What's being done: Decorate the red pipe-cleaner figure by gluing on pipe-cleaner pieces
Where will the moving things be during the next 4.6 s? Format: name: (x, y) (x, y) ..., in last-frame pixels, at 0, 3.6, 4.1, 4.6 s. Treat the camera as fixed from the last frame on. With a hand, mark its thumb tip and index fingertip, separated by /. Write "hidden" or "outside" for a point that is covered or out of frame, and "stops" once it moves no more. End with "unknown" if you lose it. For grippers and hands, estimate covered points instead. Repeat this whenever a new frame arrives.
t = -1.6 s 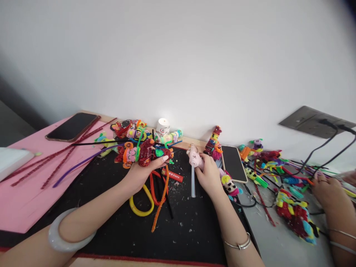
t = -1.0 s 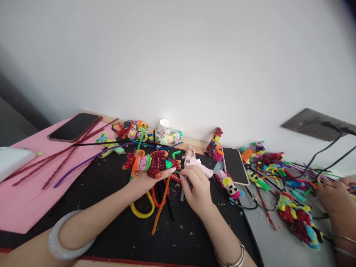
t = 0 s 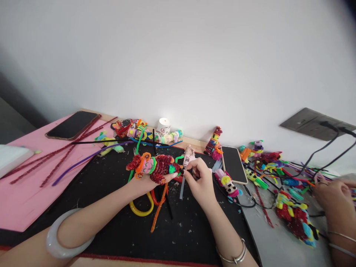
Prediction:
red pipe-cleaner figure: (156, 167) hidden hidden (150, 160)
right hand: (186, 170)/(187, 171) (201, 159)/(193, 166) (198, 160)/(198, 171) (184, 171)/(183, 170)

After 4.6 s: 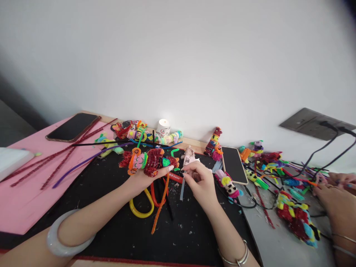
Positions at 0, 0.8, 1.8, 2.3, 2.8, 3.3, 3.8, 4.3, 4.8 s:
red pipe-cleaner figure: (150, 161) (153, 165) (155, 167) (155, 168) (155, 170) (155, 171) (155, 173) (154, 176) (154, 178)
left hand: (173, 165)/(168, 165) (174, 171)/(170, 168) (171, 172)/(170, 171) (174, 174)/(165, 170) (172, 175)/(168, 171) (173, 174)/(167, 171) (171, 174)/(169, 172) (170, 175)/(169, 173) (171, 177)/(169, 170)

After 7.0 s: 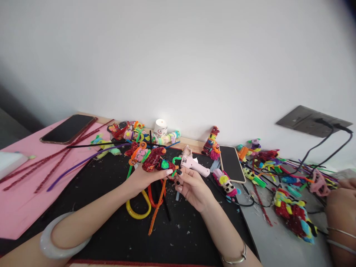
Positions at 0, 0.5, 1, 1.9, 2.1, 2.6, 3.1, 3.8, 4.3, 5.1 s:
red pipe-cleaner figure: (151, 159) (150, 160) (152, 168) (152, 162) (150, 163) (151, 183) (151, 196) (149, 196) (148, 182) (149, 185)
pink hot glue gun: (191, 162) (191, 162) (191, 162) (191, 162) (191, 162) (191, 162) (191, 162) (190, 160) (203, 159) (197, 164)
left hand: (172, 170)/(171, 165) (172, 175)/(171, 170) (171, 184)/(166, 182) (170, 176)/(168, 172) (171, 175)/(168, 174) unknown
right hand: (178, 172)/(181, 177) (177, 174)/(180, 179) (187, 164)/(184, 171) (182, 175)/(181, 185) (181, 176)/(181, 186) (191, 172)/(191, 184) (194, 165)/(194, 176) (196, 172)/(197, 158) (197, 165)/(196, 162) (191, 169)/(191, 165)

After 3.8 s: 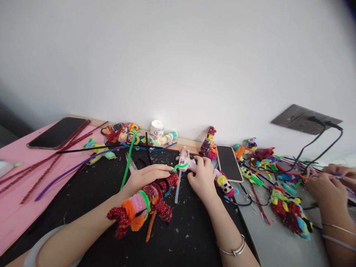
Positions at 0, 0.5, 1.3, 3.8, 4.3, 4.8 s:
red pipe-cleaner figure: (145, 201) (144, 186) (145, 189) hidden hidden (138, 167)
pink hot glue gun: (187, 161) (200, 160) (195, 165) stops
left hand: (161, 182)/(171, 178) (155, 172)/(164, 166) (155, 171)/(165, 167) unknown
right hand: (193, 172)/(194, 158) (194, 166)/(194, 163) (188, 170)/(189, 166) (187, 173)/(186, 165) stops

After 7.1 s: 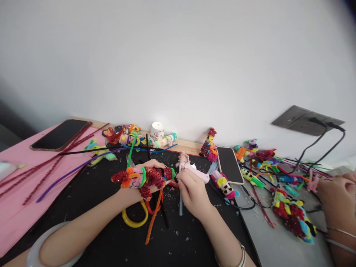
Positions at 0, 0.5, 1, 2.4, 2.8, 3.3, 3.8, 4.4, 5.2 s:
red pipe-cleaner figure: (145, 178) (144, 174) (147, 169) (144, 165) (144, 165) (144, 165) (145, 167) (145, 166) (128, 156)
left hand: (166, 182)/(165, 173) (166, 179)/(164, 170) (169, 177)/(164, 173) (167, 171)/(163, 169) (167, 172)/(161, 168) (167, 171)/(159, 165) (168, 174)/(160, 169) (168, 175)/(162, 169) (156, 158)/(154, 155)
right hand: (180, 180)/(174, 184) (179, 179)/(177, 188) (179, 177)/(180, 187) (176, 180)/(169, 183) (178, 178)/(172, 183) (176, 178)/(174, 184) (177, 180)/(177, 188) (175, 179)/(175, 187) (182, 172)/(181, 181)

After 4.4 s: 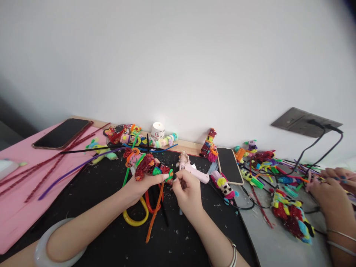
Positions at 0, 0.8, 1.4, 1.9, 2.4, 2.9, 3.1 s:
red pipe-cleaner figure: (146, 165) (129, 155) (120, 150) (116, 148) (111, 146) (106, 145) (99, 144)
scissors with yellow and red handles: (142, 205) (142, 205) (142, 205) (142, 205) (142, 205) (134, 189) (142, 186)
left hand: (168, 174)/(162, 168) (157, 158)/(155, 154) (147, 150)/(144, 145) (143, 147)/(140, 142) (139, 143)/(136, 139) (134, 140)/(130, 136) (129, 136)/(124, 134)
right hand: (176, 179)/(176, 187) (182, 171)/(181, 181) (194, 161)/(193, 180) (166, 166)/(171, 183) (155, 172)/(149, 171) (147, 203)/(147, 181) (151, 192)/(149, 176)

